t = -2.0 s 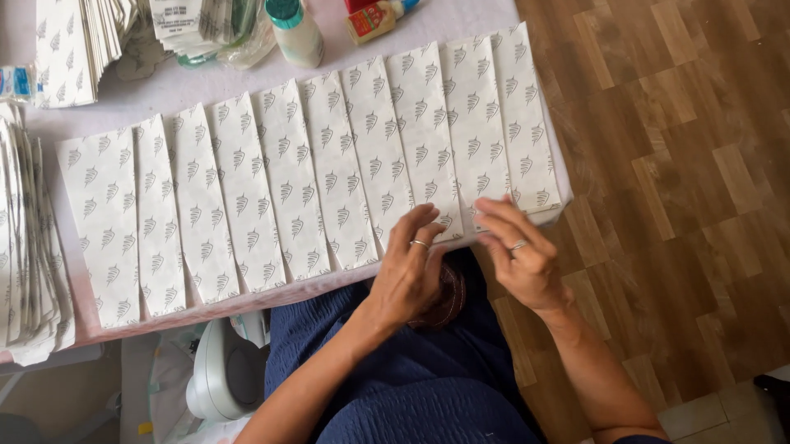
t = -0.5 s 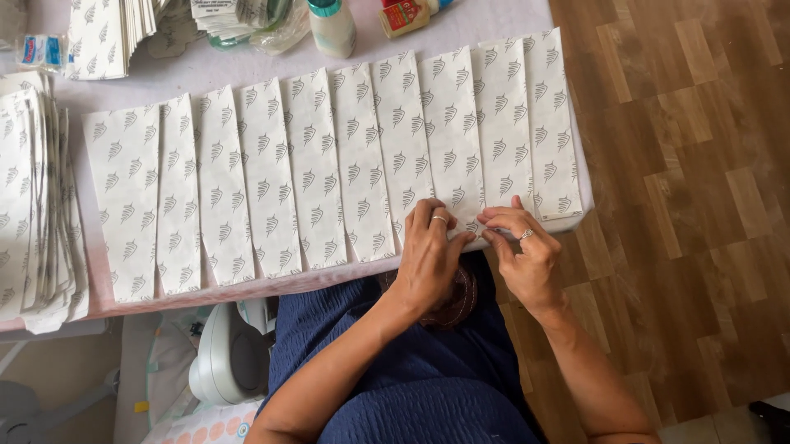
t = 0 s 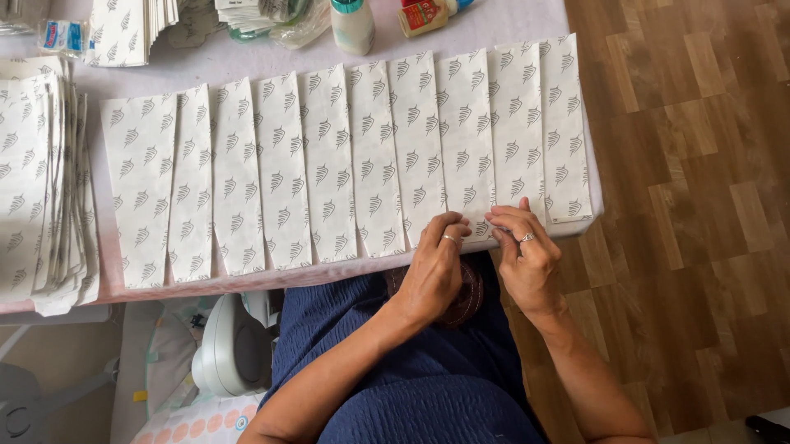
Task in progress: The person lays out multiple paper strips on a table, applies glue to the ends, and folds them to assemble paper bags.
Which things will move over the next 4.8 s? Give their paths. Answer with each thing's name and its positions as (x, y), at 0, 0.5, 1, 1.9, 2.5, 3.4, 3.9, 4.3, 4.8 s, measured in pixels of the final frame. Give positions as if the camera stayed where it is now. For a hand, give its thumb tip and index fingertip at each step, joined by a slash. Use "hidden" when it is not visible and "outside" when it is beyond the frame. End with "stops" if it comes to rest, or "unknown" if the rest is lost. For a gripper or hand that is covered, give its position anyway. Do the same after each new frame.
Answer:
left hand: (459, 242)/(467, 236) (419, 254)/(417, 248) (421, 248)/(416, 253) (421, 245)/(415, 235) (376, 264)/(373, 250) (371, 255)/(361, 256) (382, 248)/(362, 243) (358, 258)/(362, 253) (317, 269)/(313, 260)
right hand: (493, 226)/(492, 220) (443, 250)/(441, 238) (440, 240)/(448, 244) (440, 234)/(445, 231) (402, 255)/(396, 241) (384, 249)/(393, 247) (386, 246)/(388, 240) (391, 243)/(384, 240) (340, 264)/(338, 255)

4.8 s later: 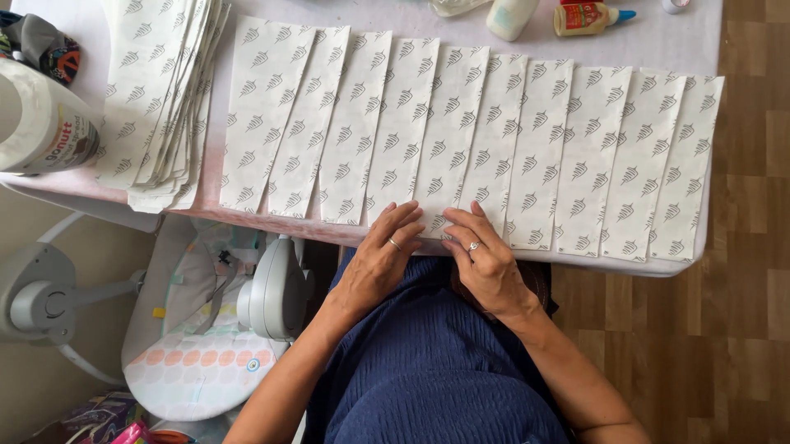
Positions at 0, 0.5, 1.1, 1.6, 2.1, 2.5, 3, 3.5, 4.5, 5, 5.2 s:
left hand: (420, 237)/(421, 227) (421, 229)/(414, 233) (416, 224)/(414, 218) (418, 225)/(418, 222) (364, 230)/(365, 222) (366, 229)/(365, 231) (373, 224)/(360, 219) (384, 221)/(365, 209) (319, 224)/(316, 211) (320, 218)/(316, 222) (324, 216)/(316, 221)
right hand: (442, 238)/(445, 228) (444, 228)/(450, 233) (445, 224)/(447, 220) (433, 227)/(446, 219) (400, 230)/(395, 213) (395, 231)/(397, 229) (388, 222)/(398, 218) (394, 219)/(396, 212) (347, 226)/(346, 215) (344, 219)/(351, 222) (346, 217)/(356, 221)

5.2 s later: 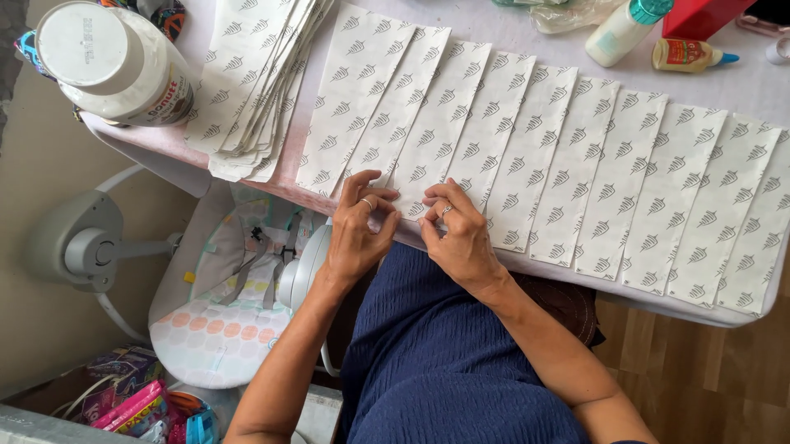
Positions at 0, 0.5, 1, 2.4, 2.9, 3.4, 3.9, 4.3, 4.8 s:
left hand: (399, 210)/(391, 213) (387, 205)/(393, 196) (379, 207)/(386, 203) (347, 193)/(337, 185) (349, 188)/(328, 170) (283, 188)/(292, 168) (294, 184)/(292, 184) (299, 178)/(292, 179) (298, 178)/(291, 164)
right hand: (419, 214)/(429, 219) (421, 213)/(425, 209) (420, 214)/(422, 208) (364, 199)/(370, 193) (373, 201)/(371, 192) (324, 199)/(322, 187) (318, 193)/(324, 193) (318, 186)/(326, 193) (320, 183)/(328, 180)

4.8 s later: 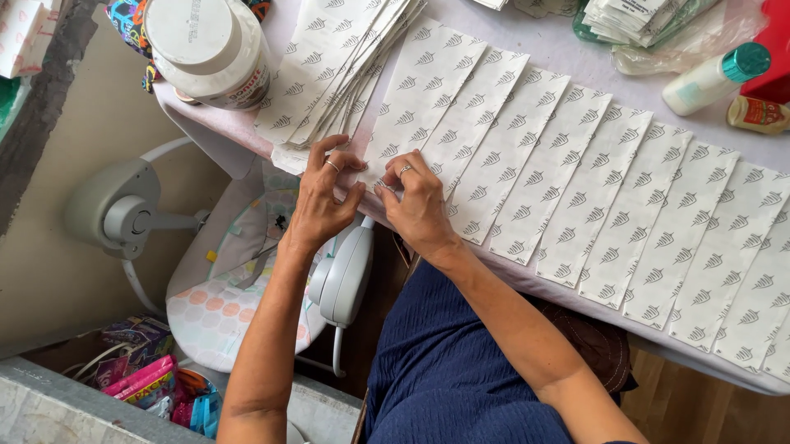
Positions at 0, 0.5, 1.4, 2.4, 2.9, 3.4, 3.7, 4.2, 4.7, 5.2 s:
bunch of white leaf-printed paper bags: (607, 197) (607, 197) (607, 197) (607, 197) (607, 197) (607, 197) (607, 197) (607, 197) (606, 201) (573, 189)
left hand: (362, 181)/(360, 167) (361, 175)/(355, 165) (358, 170)/(357, 158) (563, 347)/(551, 328) (562, 339)/(554, 333) (556, 340)/(569, 317) (557, 330)/(547, 325) (594, 382)/(568, 340) (488, 138)/(455, 77) (498, 122)/(445, 76)
right hand: (380, 188)/(391, 187) (382, 193)/(390, 189) (388, 195)/(391, 187) (584, 348)/(597, 326) (586, 346)/(600, 350) (595, 358)/(617, 336) (600, 350)/(607, 358) (648, 380)/(649, 356) (772, 293)/outside (677, 245)/(747, 246)

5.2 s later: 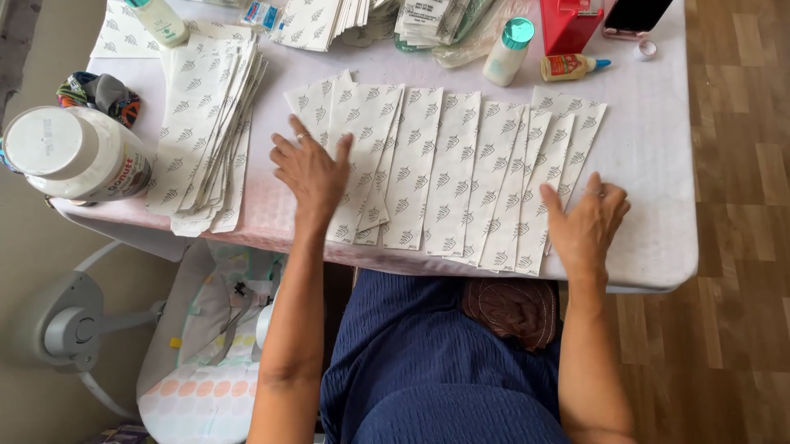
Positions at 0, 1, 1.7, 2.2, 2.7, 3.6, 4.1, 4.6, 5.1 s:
bunch of white leaf-printed paper bags: (451, 175) (427, 181) (401, 159) (404, 159) (407, 167) (423, 176) (429, 180) (436, 193) (460, 199)
left hand: (357, 141)/(298, 118) (438, 182)/(391, 161) (385, 165)/(396, 154) (409, 158)/(394, 150) (405, 158)/(381, 144) (423, 173)/(409, 166) (431, 162)/(407, 158) (433, 190)/(405, 157) (421, 219)/(381, 160)
right hand: (535, 193)/(589, 175) (426, 210)/(453, 173) (470, 180)/(471, 177) (487, 201)/(499, 191) (506, 217)/(512, 189) (518, 199)/(531, 185) (538, 216)/(552, 200) (502, 205)/(519, 200) (563, 201)/(559, 188)

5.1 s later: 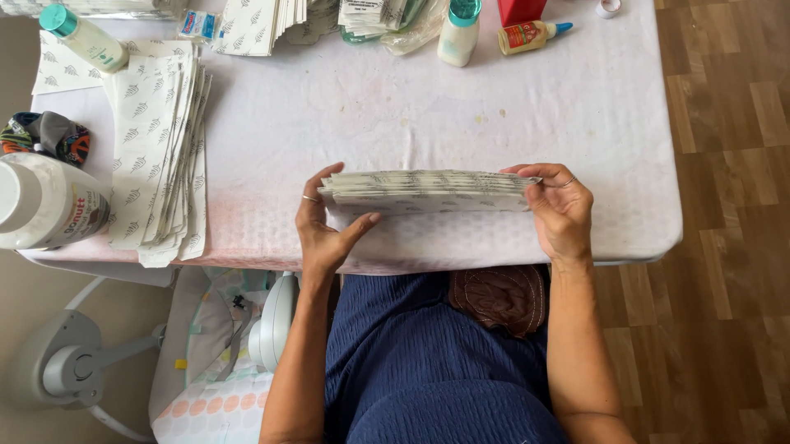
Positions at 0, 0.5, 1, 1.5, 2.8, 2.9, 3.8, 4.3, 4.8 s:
bunch of white leaf-printed paper bags: (427, 191) (437, 202) (440, 199) (436, 202) (436, 199) (436, 199) (437, 198) (448, 257) (412, 339)
left hand: (384, 220)/(333, 164) (391, 214)/(359, 172) (394, 215)/(367, 176) (386, 210)/(364, 180) (387, 211)/(365, 182) (387, 210)/(364, 182) (389, 211)/(357, 174) (374, 246)/(301, 179) (501, 349)/(469, 341)
right hand: (528, 183)/(524, 169) (582, 174)/(569, 156) (547, 176)/(543, 169) (532, 187)/(531, 177) (547, 183)/(538, 174) (550, 189)/(538, 178) (521, 209)/(530, 193) (532, 265)/(548, 222) (493, 344)/(503, 306)

